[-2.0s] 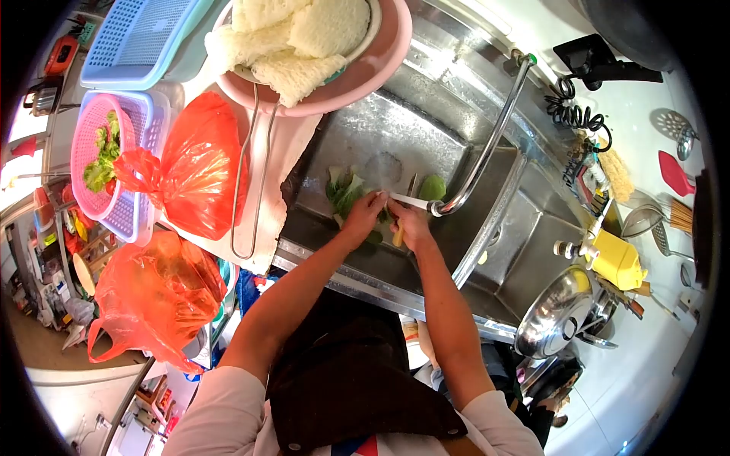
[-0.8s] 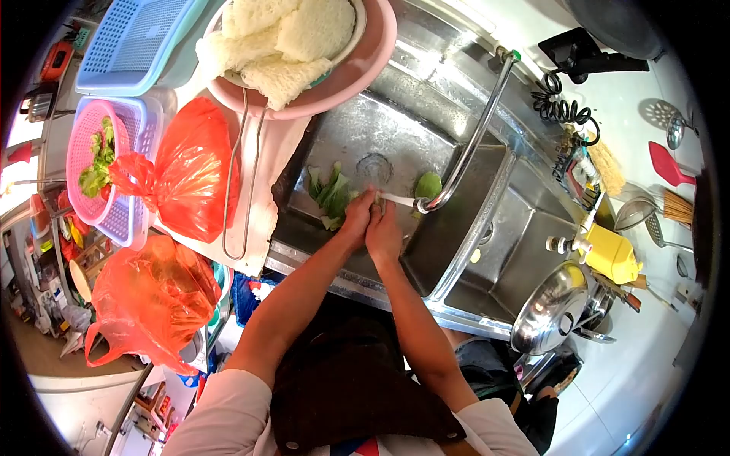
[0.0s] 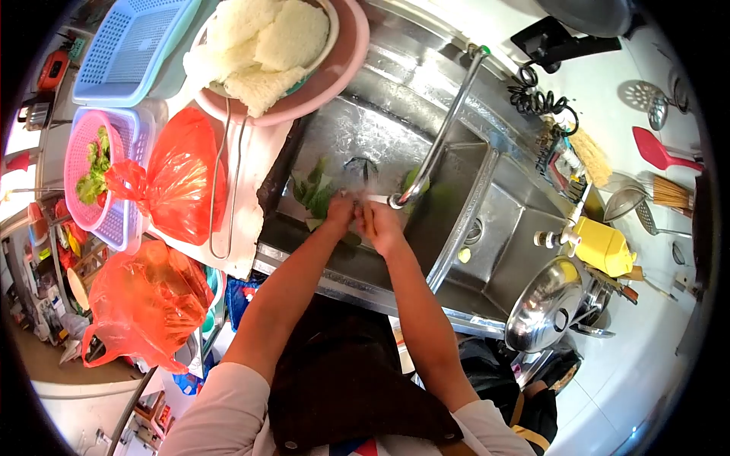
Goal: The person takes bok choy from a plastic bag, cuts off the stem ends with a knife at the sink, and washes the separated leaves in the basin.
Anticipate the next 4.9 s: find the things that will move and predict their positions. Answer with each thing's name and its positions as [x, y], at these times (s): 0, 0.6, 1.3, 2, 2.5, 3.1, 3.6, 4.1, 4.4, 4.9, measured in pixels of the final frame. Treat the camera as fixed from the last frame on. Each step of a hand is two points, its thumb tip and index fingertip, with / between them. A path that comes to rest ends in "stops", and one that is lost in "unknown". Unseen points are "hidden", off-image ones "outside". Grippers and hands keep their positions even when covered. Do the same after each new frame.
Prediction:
small knife with yellow handle: [364, 207] [382, 258] [414, 234] [391, 258] [399, 209] [467, 258] [468, 277] [426, 250] [403, 246] [400, 246]
large green bok choy leaf: [415, 182] [415, 182] [415, 182] [415, 182] [414, 179] [432, 224] [422, 231] [281, 281] [251, 313] [259, 318]
left hand: [354, 189]/[359, 195] [349, 210]/[341, 198] [393, 249]/[391, 244] [361, 275]/[359, 265] [320, 292]/[320, 281] [381, 277]/[383, 269] [410, 259]/[409, 250] [250, 328]/[246, 321] [238, 345]/[225, 341] [139, 336]/[139, 334]
right hand: [369, 196]/[361, 203] [389, 247]/[387, 248] [415, 247]/[406, 248] [391, 270]/[387, 267] [397, 203]/[403, 201] [443, 271]/[450, 250] [449, 285]/[449, 274] [407, 268]/[406, 257] [386, 264]/[386, 253] [379, 264]/[378, 254]

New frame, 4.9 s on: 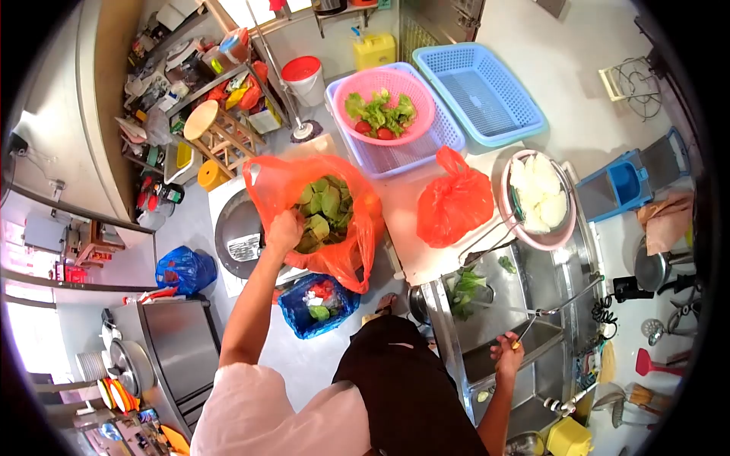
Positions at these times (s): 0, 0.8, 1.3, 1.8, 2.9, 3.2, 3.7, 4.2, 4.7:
small knife with yellow handle: [524, 335] [518, 341] [523, 350] [516, 403] [501, 394] [506, 392] [505, 393] [500, 388] [517, 333]
open orange plastic bag: [319, 214] [329, 219] [356, 225] stops
bok choy head: hidden [323, 203] [438, 276] [521, 362] [504, 376] [505, 376] [506, 375] [510, 375] [499, 330]
bok choy stem end: hidden hidden hidden hidden hidden hidden [508, 388] [505, 390] [527, 390]
left hand: [300, 223]/[297, 222] [316, 207]/[310, 191] [435, 270]/[435, 223] [546, 347]/[538, 354] [505, 382]/[513, 379] [506, 381]/[511, 379] [504, 379]/[511, 376] [509, 382]/[515, 372] [509, 327]/[510, 322]
right hand: [506, 338]/[508, 333] [502, 344]/[504, 339] [509, 352]/[510, 348] [516, 400]/[515, 401] [502, 402]/[488, 399] [506, 398]/[493, 396] [503, 397]/[488, 395] [500, 394]/[485, 393] [517, 330]/[511, 330]

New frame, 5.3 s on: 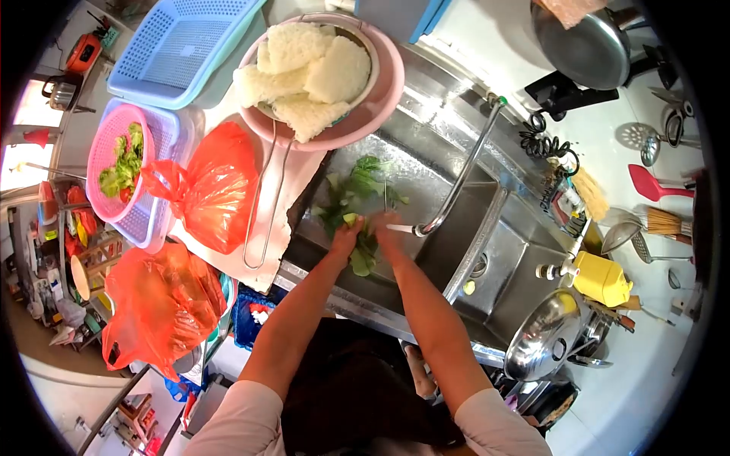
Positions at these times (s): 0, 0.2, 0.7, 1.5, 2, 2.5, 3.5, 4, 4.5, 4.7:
small knife with yellow handle: [386, 205] [384, 209] [400, 225] [399, 224] [399, 221] [399, 221] [394, 230] [395, 226] [395, 238] [399, 234]
bok choy head: [360, 242] [365, 244] [372, 244] [371, 249] [368, 246] [369, 246] [366, 234] [375, 242] [373, 243] [379, 244]
left hand: [361, 215]/[360, 222] [366, 220]/[366, 224] [368, 218]/[360, 214] [368, 223]/[369, 218] [372, 224]/[365, 217] [363, 220]/[355, 213] [368, 227]/[376, 222] [369, 229]/[371, 223] [368, 217]/[366, 215] [364, 216]/[362, 205]
right hand: [375, 214]/[375, 220] [374, 214]/[378, 219] [380, 235]/[381, 233] [380, 236]/[382, 235] [378, 229]/[383, 232] [380, 229]/[383, 232] [383, 230]/[386, 228] [383, 227]/[382, 227] [376, 231]/[377, 229] [380, 229]/[383, 232]

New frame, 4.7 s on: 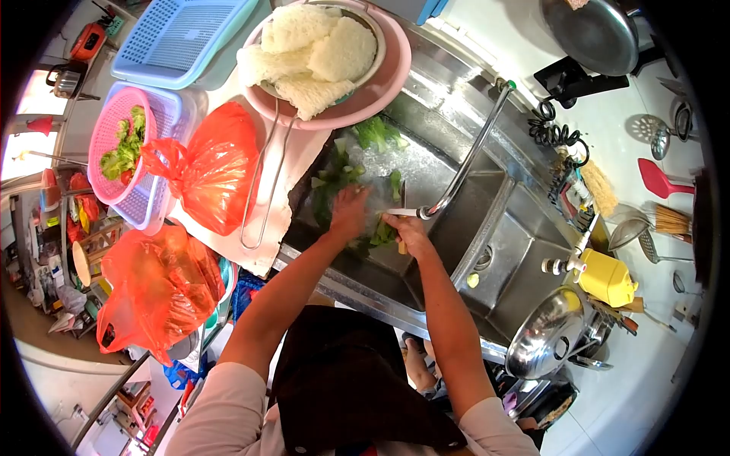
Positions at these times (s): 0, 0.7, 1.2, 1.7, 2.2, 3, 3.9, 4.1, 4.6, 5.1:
small knife with yellow handle: [403, 220] [387, 212] [397, 205] [388, 208] [407, 221] [395, 223] [383, 217] [384, 220] [399, 222] [393, 217]
left hand: [368, 200]/[365, 189] [377, 225]/[383, 218] [378, 220]/[374, 217] [379, 226]/[375, 226] [366, 208]/[362, 207] [369, 211]/[376, 211] [379, 216]/[390, 217] [379, 216]/[391, 216] [375, 214]/[379, 213] [375, 215]/[353, 202]
right hand: [384, 214]/[387, 218] [384, 225]/[383, 222] [383, 216]/[387, 216] [384, 223]/[380, 220] [392, 222]/[388, 218] [387, 224]/[394, 220] [383, 227]/[386, 225] [382, 225]/[386, 225] [394, 224]/[407, 215] [392, 204]/[386, 207]

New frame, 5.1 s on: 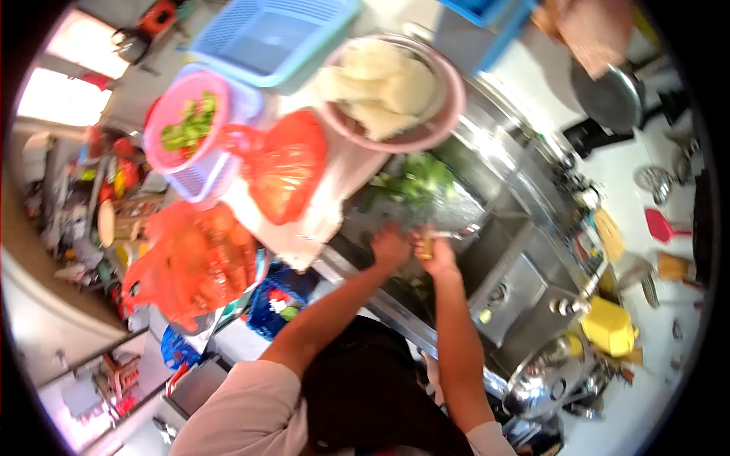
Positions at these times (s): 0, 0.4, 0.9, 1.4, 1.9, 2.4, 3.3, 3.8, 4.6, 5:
small knife with yellow handle: [428, 239] [435, 257] [434, 260] [436, 259] [438, 258] [441, 257] [490, 289] [500, 327] [500, 318] [499, 315]
open orange plastic bag: [189, 262] [189, 262] [198, 262] [199, 266] [215, 255] [205, 255] stops
bok choy head: hidden hidden hidden hidden hidden [190, 273] [463, 301] [488, 295] stops
left hand: [412, 235]/[394, 221] [333, 273]/[337, 265] [218, 280]/[220, 276] [193, 254]/[195, 249] [220, 233]/[221, 227] [188, 269]/[175, 252] [466, 317]/[471, 284] [490, 299]/[497, 289] stops
right hand: [429, 228]/[423, 229] [437, 253]/[437, 258] [434, 263]/[435, 265] [431, 264]/[432, 264] [432, 266]/[432, 265] [434, 264]/[435, 263] [489, 297]/[481, 294] [504, 335]/[492, 334] [503, 324]/[492, 327] [499, 321]/[490, 322]

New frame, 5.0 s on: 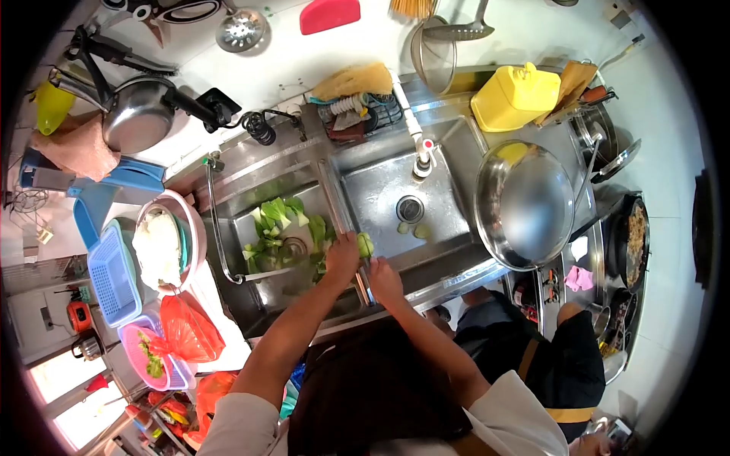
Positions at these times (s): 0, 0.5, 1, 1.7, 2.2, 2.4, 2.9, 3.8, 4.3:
small knife with yellow handle: [370, 254] [373, 259] [373, 258] [284, 273] [269, 263] [279, 261] [268, 264] [265, 265] [262, 266]
bok choy head: [349, 249] [350, 248] [345, 251] [282, 294] [272, 296] stops
bok choy stem end: hidden [366, 246] [380, 230] [380, 230] hidden hidden hidden hidden hidden
left hand: [352, 252]/[349, 240] [357, 262]/[350, 239] [359, 260]/[345, 235] [275, 281]/[277, 276] [261, 289]/[267, 283] [255, 288]/[261, 282] [262, 278]/[265, 278] [255, 280]/[256, 276] [260, 285]/[260, 278]
right hand: [372, 261]/[375, 265] [375, 262]/[375, 268] [380, 260]/[382, 265] [275, 274]/[279, 276] [270, 274]/[275, 276] [271, 274]/[277, 267] [261, 274]/[265, 269] stops

